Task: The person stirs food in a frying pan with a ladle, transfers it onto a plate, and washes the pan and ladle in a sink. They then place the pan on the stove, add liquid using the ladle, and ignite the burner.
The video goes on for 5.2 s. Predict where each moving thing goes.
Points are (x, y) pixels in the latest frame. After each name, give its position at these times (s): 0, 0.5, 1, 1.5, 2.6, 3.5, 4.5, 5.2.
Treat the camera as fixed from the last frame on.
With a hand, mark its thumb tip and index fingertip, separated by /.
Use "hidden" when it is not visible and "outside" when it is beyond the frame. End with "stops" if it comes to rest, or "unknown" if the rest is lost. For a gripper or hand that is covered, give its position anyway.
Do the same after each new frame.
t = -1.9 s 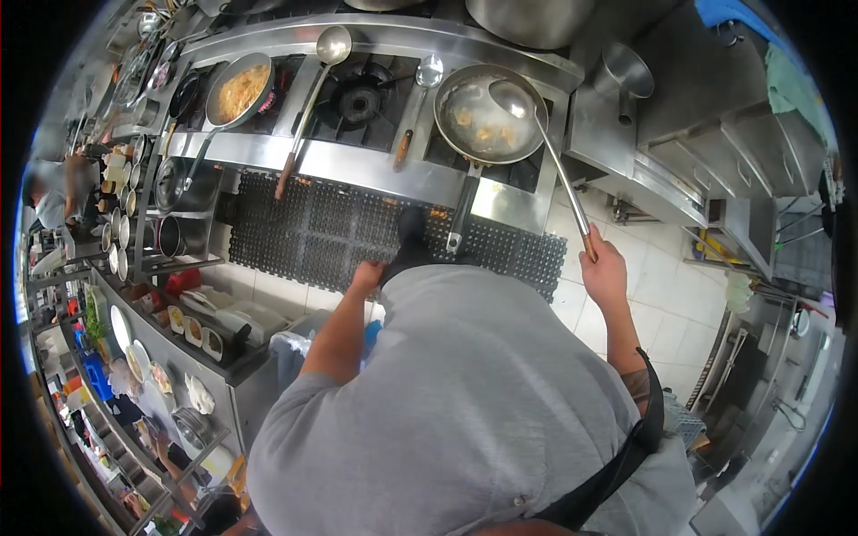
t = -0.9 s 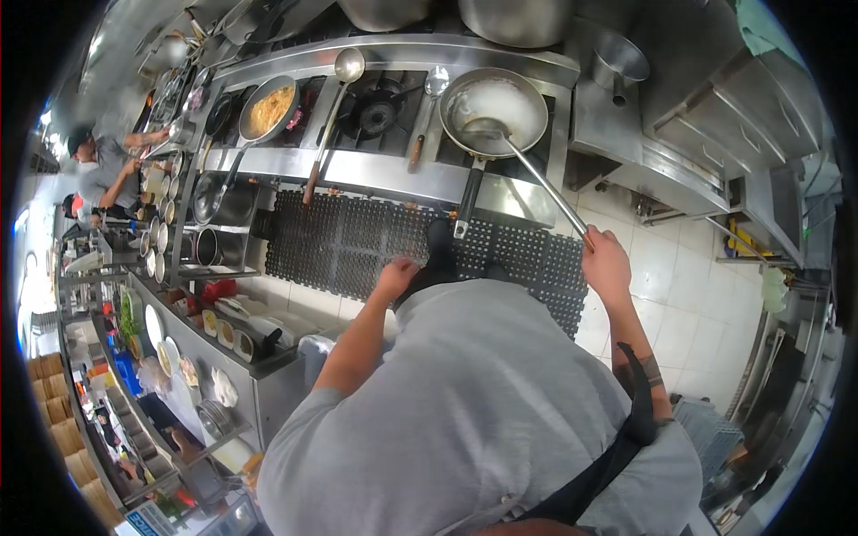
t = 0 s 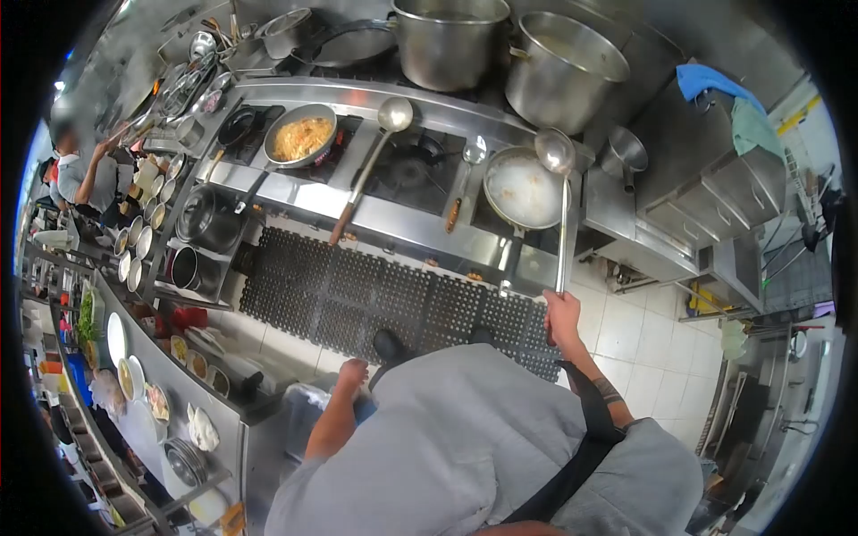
steel ladle with wooden handle: (564, 204) (535, 213) (514, 209) (515, 200) (417, 169) stops
large steel ladle with wooden handle: (370, 162) (370, 162) (370, 162) (370, 162) (370, 162) (370, 162) (371, 160) (309, 136)
left hand: (366, 361)/(368, 364) (323, 361)/(320, 366) (316, 329)/(317, 329) (265, 249)/(271, 255) (252, 209)/(253, 209) (238, 203)/(239, 204) (258, 188)/(258, 191) (260, 189)/(263, 185)
right hand: (547, 292)/(550, 301) (516, 271)/(517, 280) (502, 263)/(511, 261) (482, 260)/(489, 260) (326, 264)/(345, 254) (328, 279)/(345, 275) (328, 225)/(339, 229) (292, 195)/(304, 172)

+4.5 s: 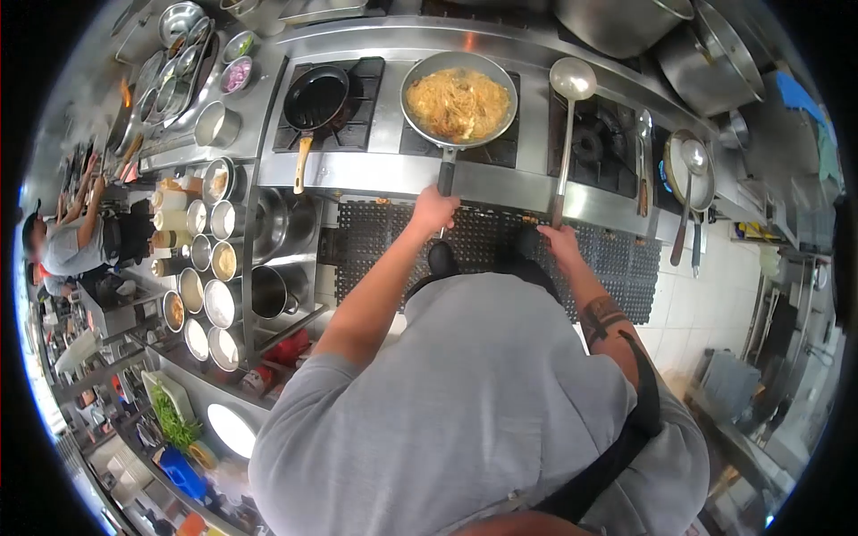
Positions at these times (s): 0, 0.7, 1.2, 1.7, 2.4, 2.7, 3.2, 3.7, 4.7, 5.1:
large steel ladle with wooden handle: (567, 139) (509, 115) (491, 140) (508, 145) (519, 142) (521, 143) (520, 143) (509, 179) (520, 159) (493, 167)
gray nonstick frying pan: (459, 100) (458, 100) (459, 99) (458, 99) (459, 100) (458, 100) (458, 100) (459, 101) (458, 95) (424, 155)
left hand: (457, 200)/(451, 201) (458, 200)/(449, 190) (457, 198)/(449, 188) (456, 200)/(449, 192) (458, 199)/(450, 190) (458, 200)/(449, 191) (458, 199)/(448, 190) (456, 208)/(446, 197) (473, 186)/(466, 190) (486, 270)/(479, 270)
right hand: (543, 226)/(549, 226) (559, 220)/(565, 186) (557, 236)/(553, 204) (571, 248)/(568, 222) (565, 240)/(563, 213) (567, 244)/(566, 217) (563, 244)/(565, 215) (584, 285)/(583, 250) (578, 266)/(584, 240) (554, 234)/(563, 232)

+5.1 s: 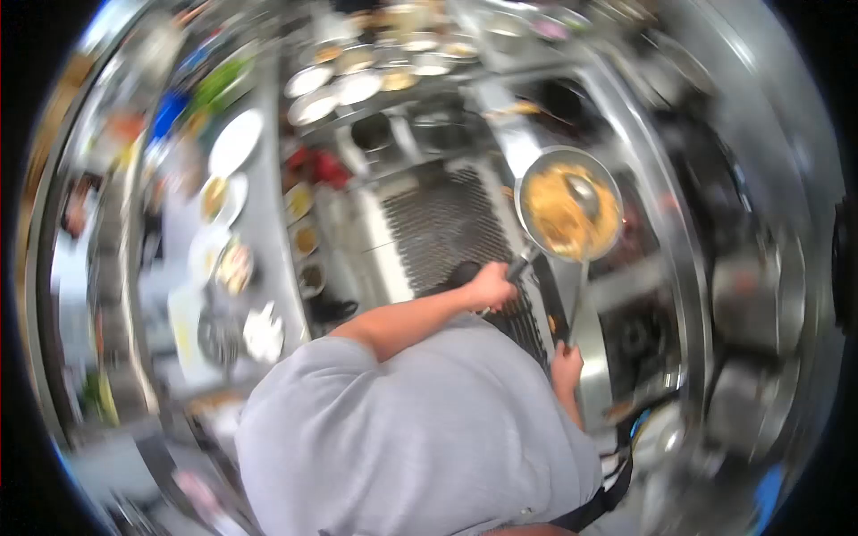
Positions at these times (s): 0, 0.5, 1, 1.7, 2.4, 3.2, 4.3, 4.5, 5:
large steel ladle with wooden handle: (583, 268) (446, 200) (317, 121) (262, 97) (242, 110) (306, 119) (627, 383) (634, 369) (630, 355)
gray nonstick frying pan: (568, 205) (265, 157) (190, 143) (201, 121) (185, 112) (281, 101) (643, 329) (653, 322) (654, 320)
left hand: (514, 293)/(510, 288) (301, 243)/(295, 243) (217, 200)/(214, 202) (207, 188)/(207, 188) (188, 182)/(187, 182) (284, 188)/(281, 188) (567, 354)/(564, 350) (583, 349)/(577, 346) (586, 338)/(580, 331)
right hand: (560, 342)/(563, 351) (487, 290)/(499, 291) (362, 176)/(376, 175) (315, 95)/(322, 91) (291, 96)/(284, 92) (351, 161)/(361, 159) (567, 415)/(560, 423) (578, 402)/(570, 410) (577, 383)/(570, 392)

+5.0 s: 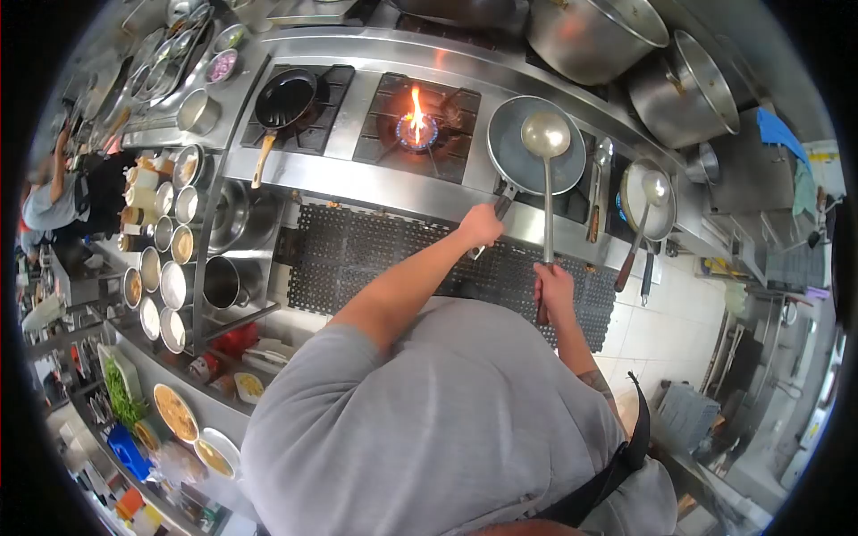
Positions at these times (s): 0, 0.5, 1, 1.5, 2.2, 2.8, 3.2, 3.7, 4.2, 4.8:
large steel ladle with wooden handle: (547, 198) (553, 195) (549, 196) (549, 198) (547, 195) (548, 196) (552, 199) (554, 194) (551, 196) (522, 176)
gray nonstick frying pan: (535, 146) (540, 145) (540, 145) (540, 145) (540, 145) (547, 148) (552, 151) (551, 151) (545, 153) (509, 132)
small black pan with wooden handle: (286, 100) (286, 100) (286, 100) (286, 100) (286, 100) (286, 100) (286, 100) (286, 100) (287, 101) (303, 103)
left hand: (502, 227)/(493, 227) (465, 236)/(464, 247) (383, 211)/(380, 210) (388, 215)/(379, 214) (393, 232)/(387, 232) (354, 279)/(352, 274) (433, 269)/(428, 262) (365, 240)/(362, 239) (263, 172)/(250, 167) (282, 169)/(278, 175)
right hand: (537, 265)/(540, 277) (547, 257)/(545, 255) (540, 261)/(538, 261) (538, 261)/(536, 259) (536, 255)/(534, 256) (532, 235)/(518, 236) (542, 239)/(532, 245) (553, 231)/(535, 236) (519, 241)/(521, 240) unknown

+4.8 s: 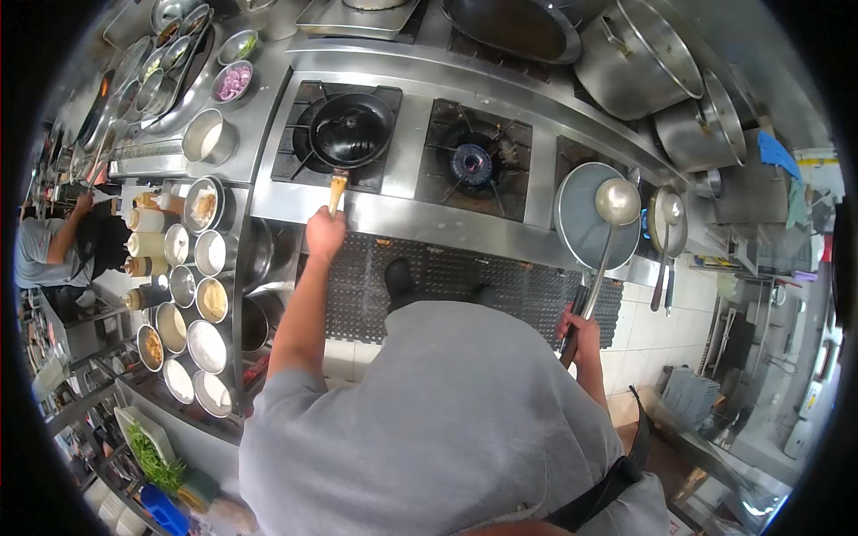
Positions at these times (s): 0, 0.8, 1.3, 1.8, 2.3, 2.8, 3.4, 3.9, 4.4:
steel ladle with wooden handle: (665, 245) (665, 245) (665, 245) (665, 245) (665, 245) (665, 247) (682, 251) (692, 252) (692, 256)
large steel ladle with wooden handle: (593, 224) (567, 205) (406, 157) (342, 155) (331, 154) stops
gray nonstick frying pan: (577, 178) (534, 151) (375, 120) (338, 111) stops
small black pan with wooden handle: (350, 131) (468, 157) (482, 154) stops
left hand: (339, 212)/(332, 217) (460, 229)/(450, 229) (390, 257)/(376, 253) (310, 237)/(340, 232) (371, 286)/(374, 294) (570, 309)/(560, 307) (662, 307)/(654, 300) (673, 300)/(665, 300) (672, 296)/(668, 297)

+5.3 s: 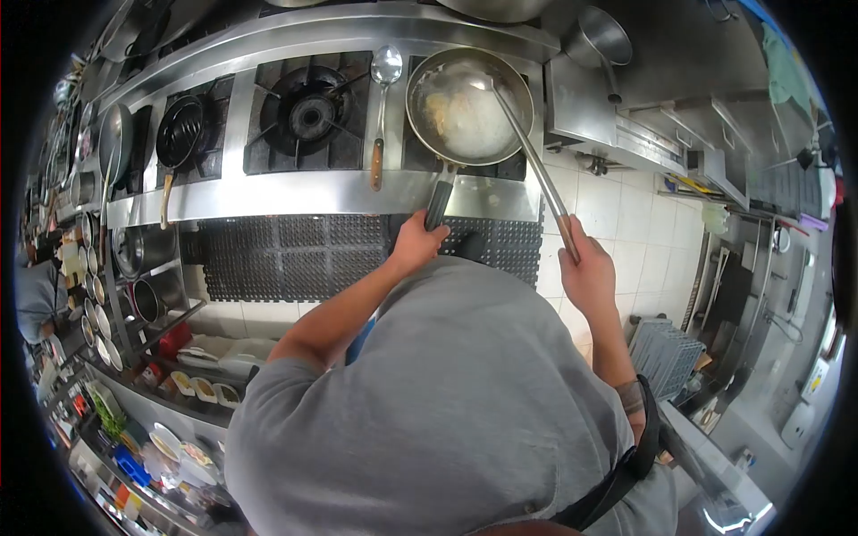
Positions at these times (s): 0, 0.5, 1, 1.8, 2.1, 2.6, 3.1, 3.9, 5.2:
steel ladle with wooden handle: (519, 137) (522, 170) (552, 159) (557, 160) (527, 145) (516, 153) (541, 125) (542, 169) (557, 164)
left hand: (446, 229)/(438, 226) (435, 224)/(424, 216) (433, 217)/(422, 199) (434, 217)/(420, 202) (433, 215)/(419, 199) (437, 221)/(424, 214) (444, 236)/(420, 224) (430, 374)/(424, 376) (377, 256)/(378, 249)
right hand: (566, 254)/(574, 217) (605, 293)/(603, 255) (586, 291)/(599, 258) (565, 309)/(576, 282) (558, 262)/(569, 232) (546, 276)/(554, 248) (587, 250)/(592, 219) (630, 246)/(623, 222) (602, 247)/(600, 216)

